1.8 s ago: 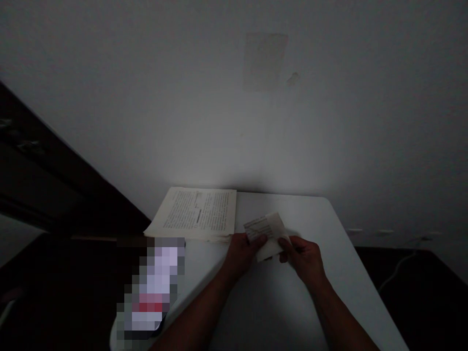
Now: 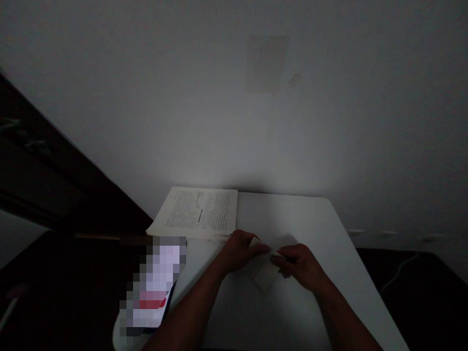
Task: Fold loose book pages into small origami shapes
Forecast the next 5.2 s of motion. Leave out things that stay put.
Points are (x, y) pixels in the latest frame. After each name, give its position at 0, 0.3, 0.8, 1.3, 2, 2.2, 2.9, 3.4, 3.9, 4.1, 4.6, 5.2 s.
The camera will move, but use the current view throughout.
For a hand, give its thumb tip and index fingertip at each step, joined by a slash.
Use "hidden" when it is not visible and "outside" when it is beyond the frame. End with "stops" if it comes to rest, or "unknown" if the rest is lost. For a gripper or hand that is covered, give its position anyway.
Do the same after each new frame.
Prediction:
small folded book page: (263, 267) (263, 269) (263, 268) (263, 263) (260, 268) (261, 268) (263, 241) (261, 239) (265, 241) (264, 241) stops
left hand: (269, 249)/(264, 255) (262, 242)/(262, 253) (262, 242)/(258, 251) (258, 235)/(256, 241) (257, 226)/(251, 238) (257, 225)/(252, 238) (267, 264)/(273, 253) (264, 262)/(272, 252) (267, 271)/(273, 263) (269, 274)/(273, 261) (270, 278)/(271, 271) (270, 277)/(275, 259)
right hand: (274, 259)/(281, 273) (275, 259)/(281, 273) (276, 257)/(280, 271) (275, 255)/(280, 269) (269, 258)/(275, 273) (270, 257)/(275, 272) (271, 246)/(278, 249) (277, 258)/(275, 256) (276, 271)/(272, 254) (280, 264)/(275, 246) (270, 256)/(263, 236) (264, 237)/(261, 218)

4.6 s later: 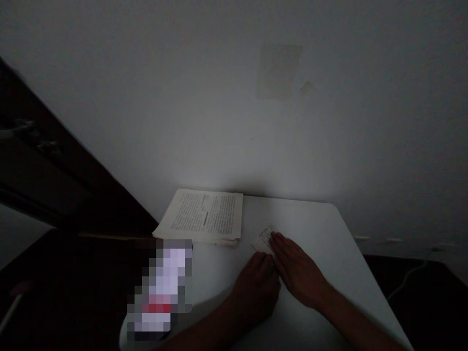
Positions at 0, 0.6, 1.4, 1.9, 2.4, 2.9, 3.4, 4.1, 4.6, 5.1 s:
small folded book page: (268, 245) (267, 245) (266, 245) (266, 241) (276, 250) (272, 242) (272, 250) stops
left hand: (277, 285)/(277, 277) (276, 284)/(281, 266) (280, 288)/(281, 270) (280, 285)/(278, 271) (273, 273)/(278, 251) (261, 255)/(265, 254) (253, 247)/(256, 245) (253, 249)/(259, 244) (254, 249)/(257, 248) (266, 261)/(270, 247)
right hand: (276, 263)/(269, 242) (270, 242)/(266, 223) unknown

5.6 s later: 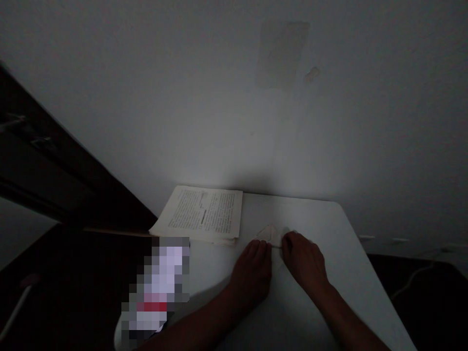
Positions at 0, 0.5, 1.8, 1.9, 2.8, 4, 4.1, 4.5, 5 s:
small folded book page: (274, 247) (272, 244) (274, 245) (274, 247) (271, 245) (263, 246) (264, 247) (266, 246) (267, 244)
left hand: (267, 265)/(273, 247) (267, 265)/(275, 247) (266, 264)/(272, 249) (264, 265)/(271, 247) (267, 264)/(267, 255) (265, 251)/(252, 234) (265, 251)/(253, 233) (254, 241)/(252, 226) (248, 236)/(247, 229)
right hand: (287, 239)/(287, 244) (275, 243)/(285, 239) (289, 245)/(289, 237) (292, 245)/(291, 240) (278, 244)/(283, 239) (267, 250)/(276, 236) (269, 250)/(277, 235) (282, 242)/(280, 222) (287, 241)/(282, 223)

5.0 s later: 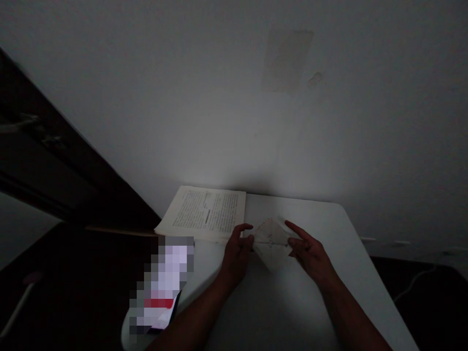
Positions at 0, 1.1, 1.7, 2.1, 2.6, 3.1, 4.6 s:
small folded book page: (271, 244) (277, 240) (280, 241) (278, 246) (276, 248) (276, 256) (273, 252)
left hand: (253, 236)/(251, 229) (256, 249)/(265, 237) (258, 250)/(263, 245) (267, 258)/(271, 255) (256, 253)/(262, 243) (267, 268)/(267, 265) (258, 250)/(259, 253)
right hand: (291, 241)/(286, 224) (294, 235)/(290, 233) (288, 247)/(284, 237) (282, 250)/(279, 244) (288, 242)/(286, 229) (293, 262)/(287, 244) (291, 253)/(290, 259)

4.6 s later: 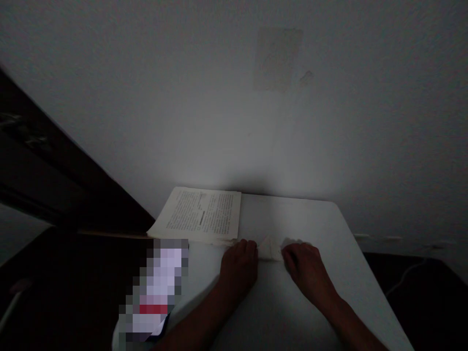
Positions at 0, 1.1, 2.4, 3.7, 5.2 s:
small folded book page: (269, 252) (270, 241) (269, 240) (267, 241) (283, 258)
left hand: (254, 251)/(255, 253) (263, 263)/(268, 249) (264, 264)/(269, 249) (261, 268)/(266, 248) (267, 257)/(270, 263)
right hand: (286, 252)/(285, 258) (279, 240)/(278, 244) (277, 245)/(279, 231) (282, 247)/(282, 250) (296, 240)/(294, 246)

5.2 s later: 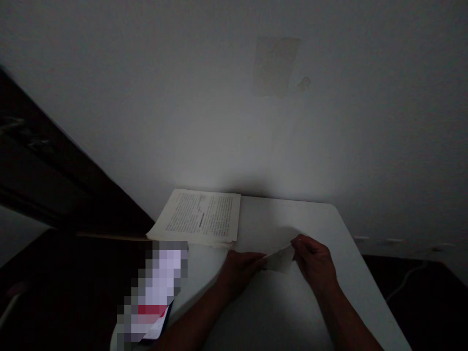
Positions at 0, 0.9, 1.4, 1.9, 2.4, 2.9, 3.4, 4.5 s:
small folded book page: (281, 260) (273, 242) (269, 250) (268, 252) (268, 254) (268, 257) (271, 260) (260, 260)
left hand: (265, 260)/(268, 266) (265, 261)/(266, 249) (268, 269)/(267, 244) (269, 267)/(266, 241) (262, 262)/(263, 242) (260, 260)/(261, 245) (278, 294)/(268, 243) (271, 270)/(263, 268)
right hand: (293, 243)/(292, 248) (273, 251)/(272, 236) (270, 261)/(265, 235) (271, 260)/(261, 246) (273, 255)/(267, 250) (275, 254)/(266, 246) (272, 254)/(264, 256) (273, 260)/(271, 255)

